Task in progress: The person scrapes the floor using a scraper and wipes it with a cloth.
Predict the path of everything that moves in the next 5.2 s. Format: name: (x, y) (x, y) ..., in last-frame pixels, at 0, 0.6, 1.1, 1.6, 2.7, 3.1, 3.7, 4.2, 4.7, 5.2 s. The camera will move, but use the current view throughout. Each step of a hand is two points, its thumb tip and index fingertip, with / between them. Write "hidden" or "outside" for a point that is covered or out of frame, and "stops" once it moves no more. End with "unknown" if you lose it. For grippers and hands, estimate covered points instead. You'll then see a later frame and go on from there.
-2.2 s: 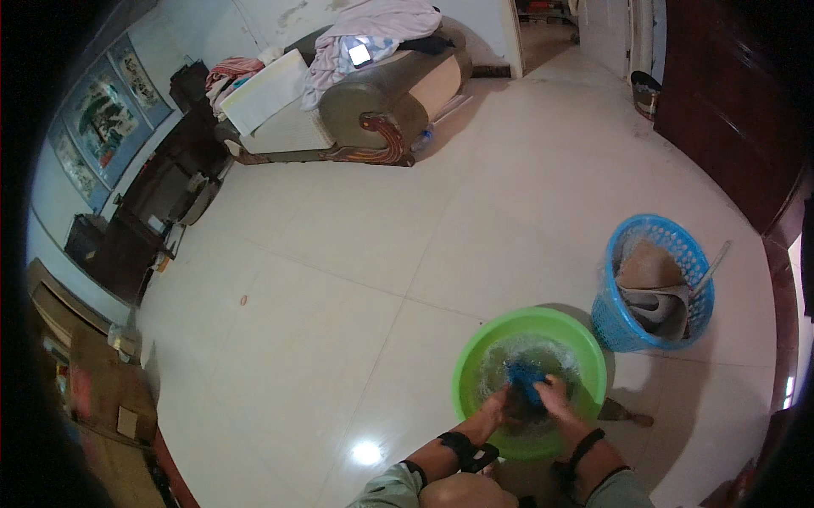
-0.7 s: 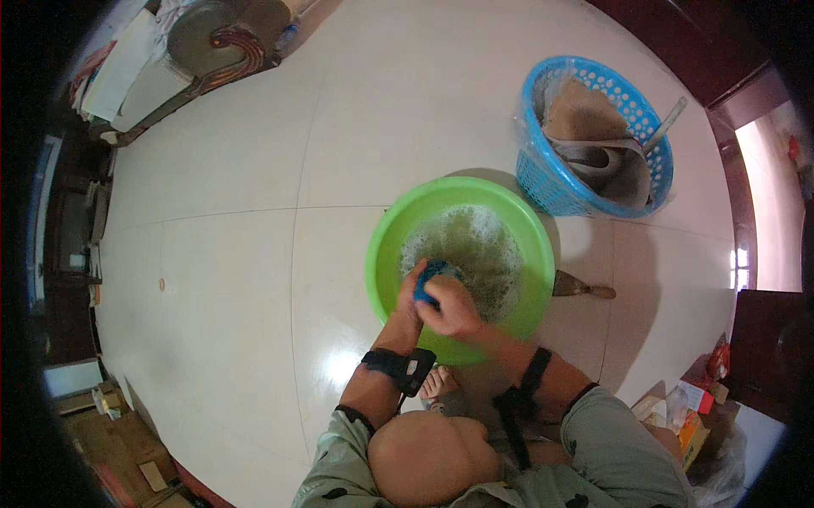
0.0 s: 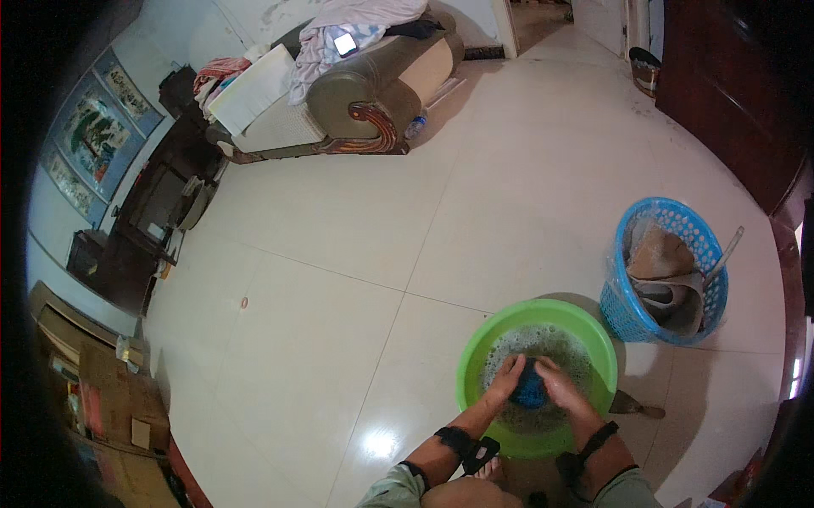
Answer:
blue chenille cleaning cloth: (529, 385) (528, 381) (530, 375) (531, 367) (518, 368) (507, 370) (517, 365) (531, 380) (516, 395) (522, 384)
left hand: (527, 357)/(519, 354) (504, 372)/(500, 369) (503, 363)/(515, 366) (506, 364)/(504, 363) (508, 359)/(522, 361) (493, 367)/(500, 365) (512, 367)/(522, 368) (532, 359)/(531, 360) (509, 370)/(499, 361) (495, 374)/(511, 377)
right hand: (537, 365)/(536, 358) (544, 366)/(555, 355) (498, 382)/(504, 369) (559, 364)/(561, 362) (520, 362)/(524, 370) (528, 374)/(534, 371) (500, 381)/(512, 383) (547, 356)/(545, 357) (535, 371)/(540, 370) (494, 386)/(505, 386)

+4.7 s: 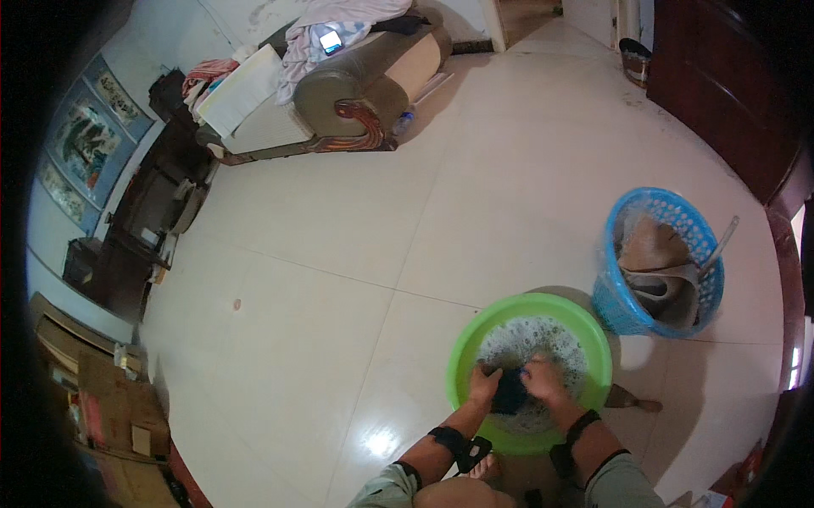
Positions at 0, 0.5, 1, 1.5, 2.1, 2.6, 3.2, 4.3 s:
blue chenille cleaning cloth: (509, 391) (514, 380) (520, 370) (492, 375) (522, 374) (502, 374) (505, 383) hidden
left hand: (501, 366)/(490, 357) (487, 371)/(503, 373) (494, 357)/(493, 357) (495, 362)/(508, 364) stops
right hand: (527, 367)/(532, 366) (484, 384)/(495, 384) (538, 356)/(541, 357) (496, 385)/(503, 382) (532, 354)/(535, 358) (508, 375)/(514, 376) (513, 347)/(521, 359) (498, 365)/(500, 368)

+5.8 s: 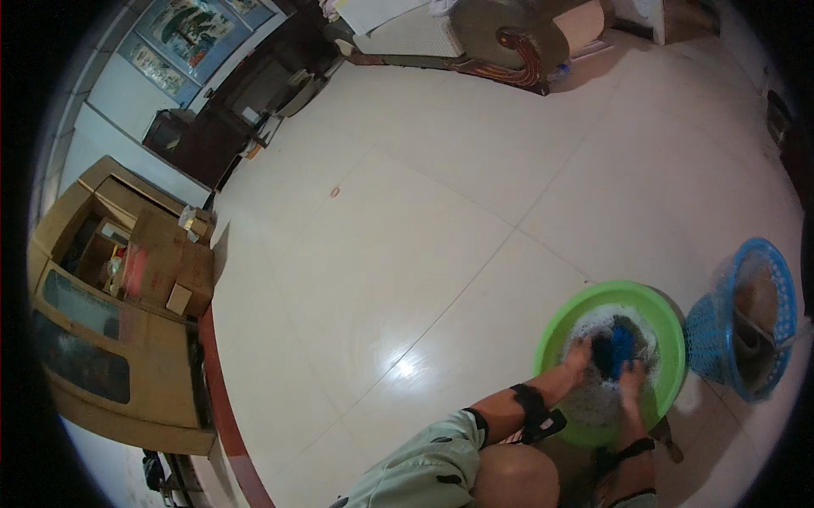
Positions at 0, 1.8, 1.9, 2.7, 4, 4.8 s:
blue chenille cleaning cloth: (614, 349) (596, 352) (593, 347) (611, 350) (598, 360) (613, 350)
left hand: (597, 338)/(596, 338) (588, 339)/(594, 349) (578, 333)/(585, 343) (592, 342)/(594, 345) (584, 338)/(592, 344) (581, 327)/(587, 334)
right hand: (634, 360)/(640, 360) (579, 361)/(588, 354) (576, 353)/(584, 348) (627, 365)/(627, 366) (607, 366)/(615, 354) (620, 360)/(622, 356)

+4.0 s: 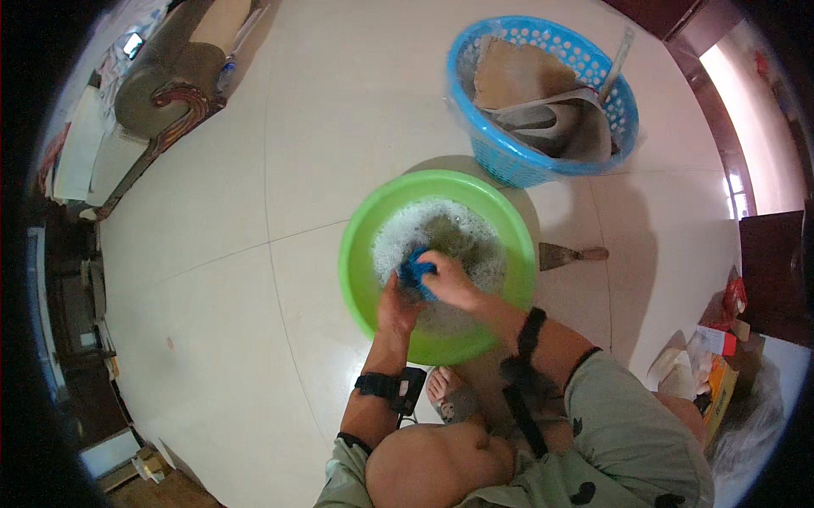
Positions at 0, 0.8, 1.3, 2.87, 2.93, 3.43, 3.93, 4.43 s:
blue chenille cleaning cloth: (417, 273) (422, 250) (416, 281) (377, 276) (381, 270) (412, 251) (407, 259) (404, 267)
left hand: (387, 270)/(401, 264) (373, 268)/(387, 264) (395, 286)/(409, 276) (368, 248)/(381, 244) (382, 245)/(398, 239) (374, 256)/(389, 257) (396, 262)/(409, 260) (380, 266)/(397, 262)
right hand: (426, 272)/(423, 255) (436, 251)/(437, 245) (389, 315)/(392, 305) (392, 260)/(393, 245) (416, 250)/(419, 238) (434, 256)/(436, 248) (414, 272)/(414, 265) (436, 266)/(435, 246)

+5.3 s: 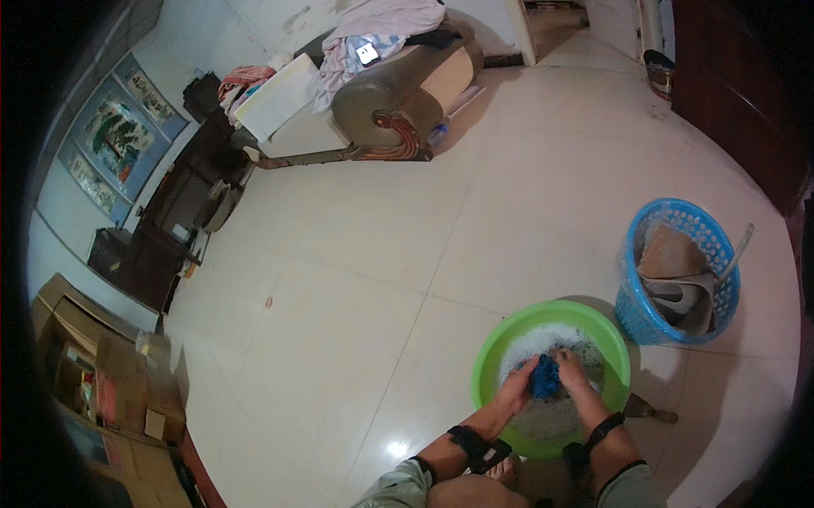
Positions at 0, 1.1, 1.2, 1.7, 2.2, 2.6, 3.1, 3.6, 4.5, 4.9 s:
blue chenille cleaning cloth: (544, 377) (540, 376) (542, 383) (527, 390) (527, 367) (525, 389) (520, 392) (522, 394) (527, 398) (536, 388)
left hand: (533, 355)/(538, 356) (535, 360)/(537, 360) (543, 367)/(544, 368) (536, 362)/(545, 353) (533, 365)/(538, 347) (517, 348)/(544, 347) (537, 347)/(547, 348) (538, 346)/(542, 345) (512, 356)/(561, 353) (549, 358)/(555, 350)
right hand: (551, 351)/(555, 346) (557, 361)/(541, 363) (554, 362)/(539, 365) (537, 376)/(523, 371) (515, 386)/(522, 362) (515, 387)/(508, 396) (516, 385)/(508, 392) (510, 383)/(519, 371) (531, 403)/(518, 412) (521, 398)/(529, 403)

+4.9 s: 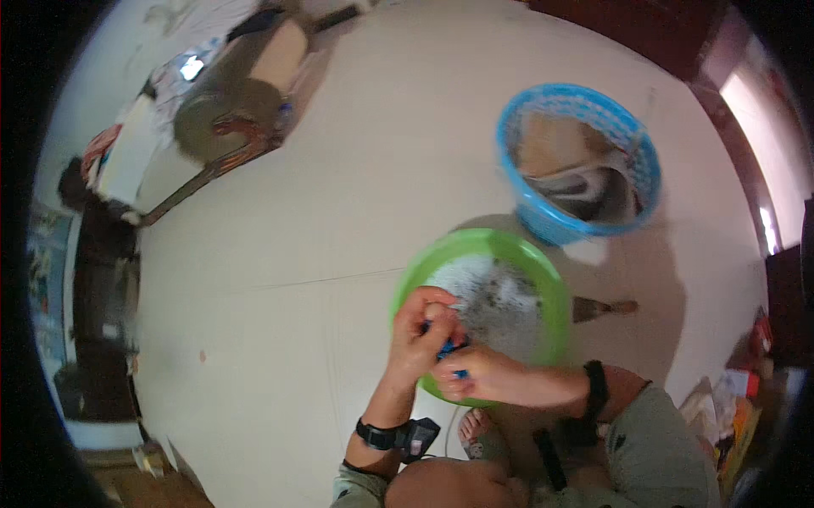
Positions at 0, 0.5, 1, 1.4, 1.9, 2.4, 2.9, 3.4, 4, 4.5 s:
blue chenille cleaning cloth: (449, 349) (456, 339) (440, 332) (448, 330) (481, 313) (618, 283) (698, 334) (701, 300) (665, 343) hidden
left hand: (448, 311)/(450, 300) (440, 296)/(442, 292) (418, 297)/(415, 292) (426, 295)/(429, 284) (449, 316)/(448, 303) (416, 295)/(418, 286) (425, 294)/(428, 292) (431, 304)/(433, 297) (418, 280)/(444, 275) (410, 296)/(458, 283)
right hand: (438, 365)/(452, 366) (434, 342)/(438, 328) (432, 339)/(437, 320) (451, 344)/(451, 322) (493, 328)/(490, 290) (632, 308)/(618, 271) (686, 349)/(697, 333) (704, 305)/(708, 287) (609, 313)/(605, 307) (462, 320)/(453, 312)

